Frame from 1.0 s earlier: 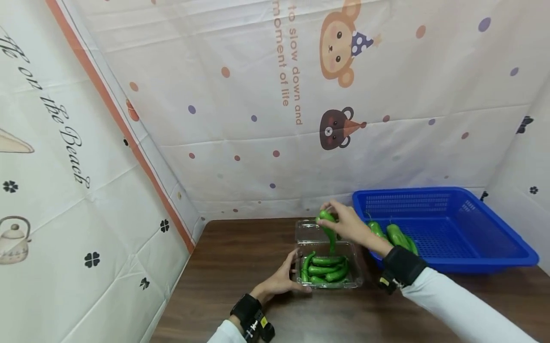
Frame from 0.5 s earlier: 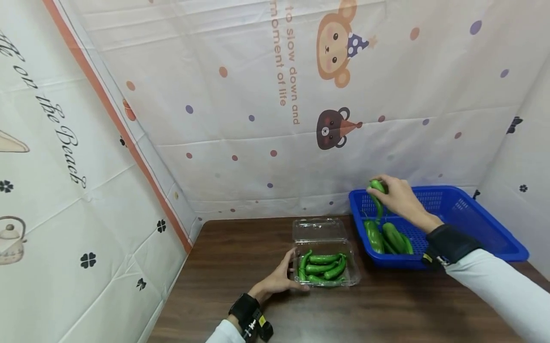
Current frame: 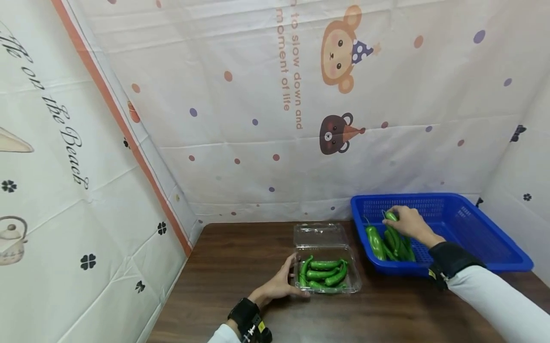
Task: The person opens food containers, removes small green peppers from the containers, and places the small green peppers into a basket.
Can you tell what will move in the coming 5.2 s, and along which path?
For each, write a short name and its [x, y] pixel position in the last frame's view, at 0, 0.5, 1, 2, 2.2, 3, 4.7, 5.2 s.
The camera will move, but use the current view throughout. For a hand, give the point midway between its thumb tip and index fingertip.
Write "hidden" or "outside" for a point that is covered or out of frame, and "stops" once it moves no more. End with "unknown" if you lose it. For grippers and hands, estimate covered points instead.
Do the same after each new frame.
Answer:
small green pepper: [392, 227] [391, 242] [393, 242] [393, 242] [393, 242] [393, 242] hidden hidden
pair of small green peppers: [327, 276] [327, 276] [327, 276] [316, 274] [315, 274] [310, 255] [398, 240] [398, 246]
right hand: [391, 220] [390, 236] [360, 214] [314, 282] [315, 282] [307, 261] [388, 230] [392, 238]

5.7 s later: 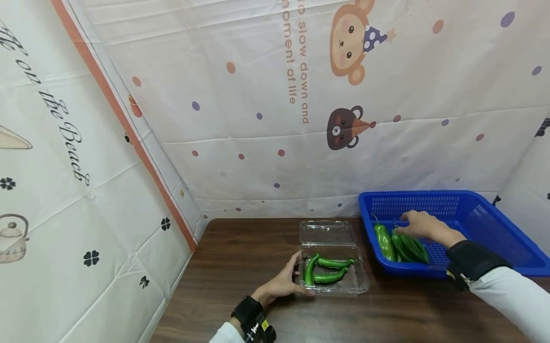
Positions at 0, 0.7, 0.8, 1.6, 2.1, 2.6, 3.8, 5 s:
small green pepper: [334, 264] [334, 264] [334, 264] [330, 264] [328, 266] [329, 248] [403, 226] [406, 244]
right hand: [403, 228] [347, 221] [341, 222] [325, 264] [329, 271] [328, 253] [405, 222] [399, 227]

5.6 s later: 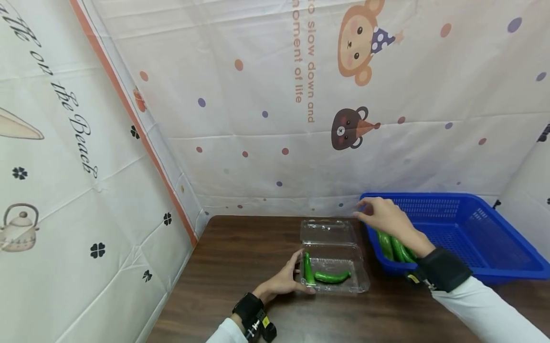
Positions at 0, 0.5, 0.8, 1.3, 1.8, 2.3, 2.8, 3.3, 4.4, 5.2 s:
small green pepper: [332, 278] [332, 278] [332, 278] [327, 277] [327, 276] [325, 274] [325, 254] [356, 212] [410, 245] [410, 245]
right hand: [357, 216] [323, 237] [322, 262] [325, 283] [323, 281] [322, 276] [318, 252] [352, 209] [390, 222] [312, 269]

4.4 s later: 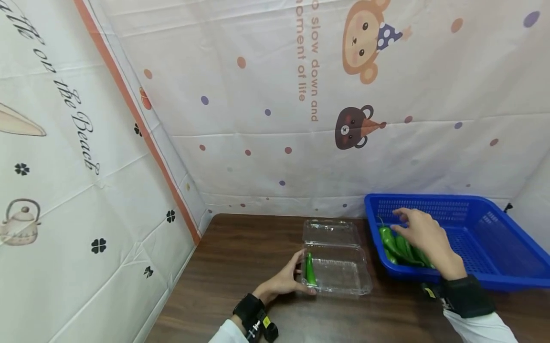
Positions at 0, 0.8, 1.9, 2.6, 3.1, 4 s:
small green pepper: [309, 271] [309, 271] [316, 274] [324, 230] [356, 208] [408, 236]
right hand: [395, 225] [313, 270] [317, 279] [325, 232] [355, 211] [412, 236]

